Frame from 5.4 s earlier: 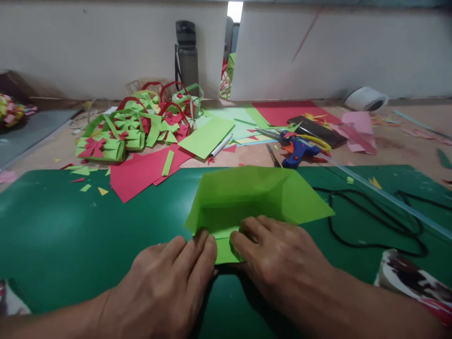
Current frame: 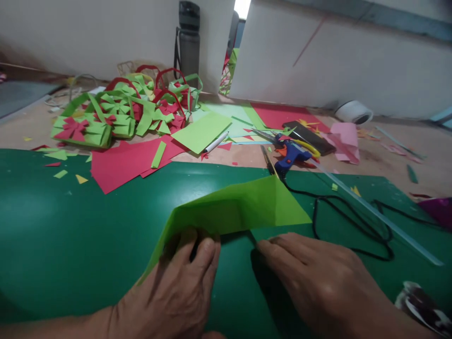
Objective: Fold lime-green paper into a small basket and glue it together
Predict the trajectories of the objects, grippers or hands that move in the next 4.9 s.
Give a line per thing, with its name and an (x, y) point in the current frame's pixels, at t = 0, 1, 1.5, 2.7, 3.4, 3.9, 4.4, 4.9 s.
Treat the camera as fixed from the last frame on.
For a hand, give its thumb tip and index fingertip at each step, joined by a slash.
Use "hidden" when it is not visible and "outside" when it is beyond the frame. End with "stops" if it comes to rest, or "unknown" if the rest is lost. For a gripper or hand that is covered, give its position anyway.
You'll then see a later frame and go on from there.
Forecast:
lime-green folded paper basket: (226, 212) (218, 214) (215, 214) (215, 212) (215, 210) (216, 209) (223, 199) (224, 200)
left hand: (222, 311)/(219, 249) (236, 297)/(227, 236) (227, 293)/(222, 241) (233, 306)/(225, 243) (233, 333)/(211, 249) outside/(211, 251) (236, 331)/(216, 248) outside/(221, 249)
right hand: (277, 255)/(260, 254) (270, 249)/(241, 235) (269, 255)/(243, 243) (260, 267)/(237, 238) (258, 261)/(228, 244) (268, 257)/(244, 242) (213, 258)/(207, 247) (223, 263)/(220, 257)

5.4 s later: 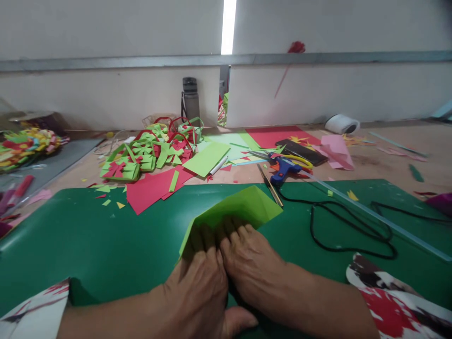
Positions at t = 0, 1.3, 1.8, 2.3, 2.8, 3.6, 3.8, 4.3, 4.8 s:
lime-green folded paper basket: (227, 210) (223, 205) (227, 202) (231, 190) (228, 187) (203, 182) (207, 177) (213, 188) (215, 190)
left hand: (249, 317)/(229, 253) (212, 223)/(218, 217) (223, 220)/(224, 218) (217, 206)/(219, 206) (213, 208)/(217, 201) (218, 167)/(212, 161) (218, 180)/(208, 144) (208, 193)/(210, 161) (200, 185)/(208, 181)
right hand: (231, 264)/(225, 255) (241, 208)/(240, 211) (232, 199)/(229, 196) (238, 182)/(229, 174) (232, 174)/(225, 165) (221, 171)/(228, 179) (228, 162)/(223, 157) (229, 175)/(230, 179) (225, 189)/(229, 194)

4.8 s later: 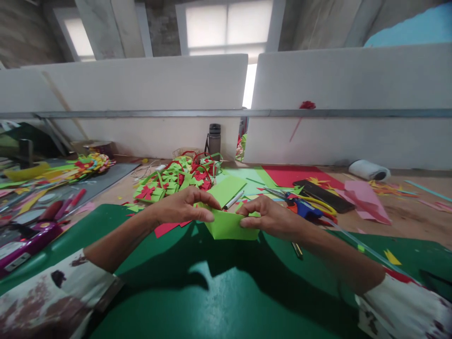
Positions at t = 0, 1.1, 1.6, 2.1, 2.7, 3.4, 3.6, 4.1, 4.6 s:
lime-green folded paper basket: (230, 225) (229, 233) (230, 226) (229, 209) (221, 216) (223, 222) (231, 229) (236, 234) (237, 234)
right hand: (239, 225)/(242, 231) (235, 234)/(250, 240) (250, 241)/(252, 237) (242, 219)/(252, 224) (236, 226)/(240, 230) (247, 237)/(249, 239) (249, 246)/(247, 248) (258, 252)/(254, 253) (252, 253)/(248, 252)

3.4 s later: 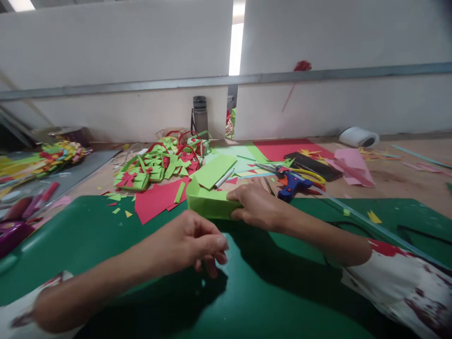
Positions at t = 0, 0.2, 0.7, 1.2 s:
lime-green folded paper basket: (212, 202) (220, 207) (226, 211) (228, 212)
left hand: (229, 237)/(228, 245) (209, 220)/(212, 204) (207, 227)/(206, 229) (214, 228)/(213, 230)
right hand: (237, 214)/(239, 215) (240, 222)/(238, 224) (249, 227)/(245, 228) (243, 228)/(239, 228)

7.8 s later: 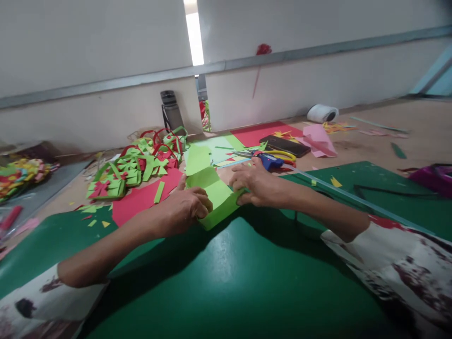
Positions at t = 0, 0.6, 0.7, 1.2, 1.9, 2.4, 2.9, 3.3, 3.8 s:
lime-green folded paper basket: (215, 198) (210, 201) (209, 202) (206, 202) (209, 209) (200, 205) stops
left hand: (198, 216)/(196, 227) (192, 228)/(194, 229) (193, 226)/(195, 229) (168, 199)/(192, 201) (205, 235)/(201, 248) (197, 228)/(203, 232) (225, 287)/(211, 251) (229, 296)/(215, 246) (232, 289)/(217, 244)
right hand: (239, 201)/(242, 201) (230, 207)/(235, 211) (228, 207)/(236, 210) (228, 216)/(235, 219) (224, 250)/(232, 252) (217, 239)/(226, 242) (221, 223)/(229, 229) (224, 223)/(218, 212) (233, 248)/(231, 246)

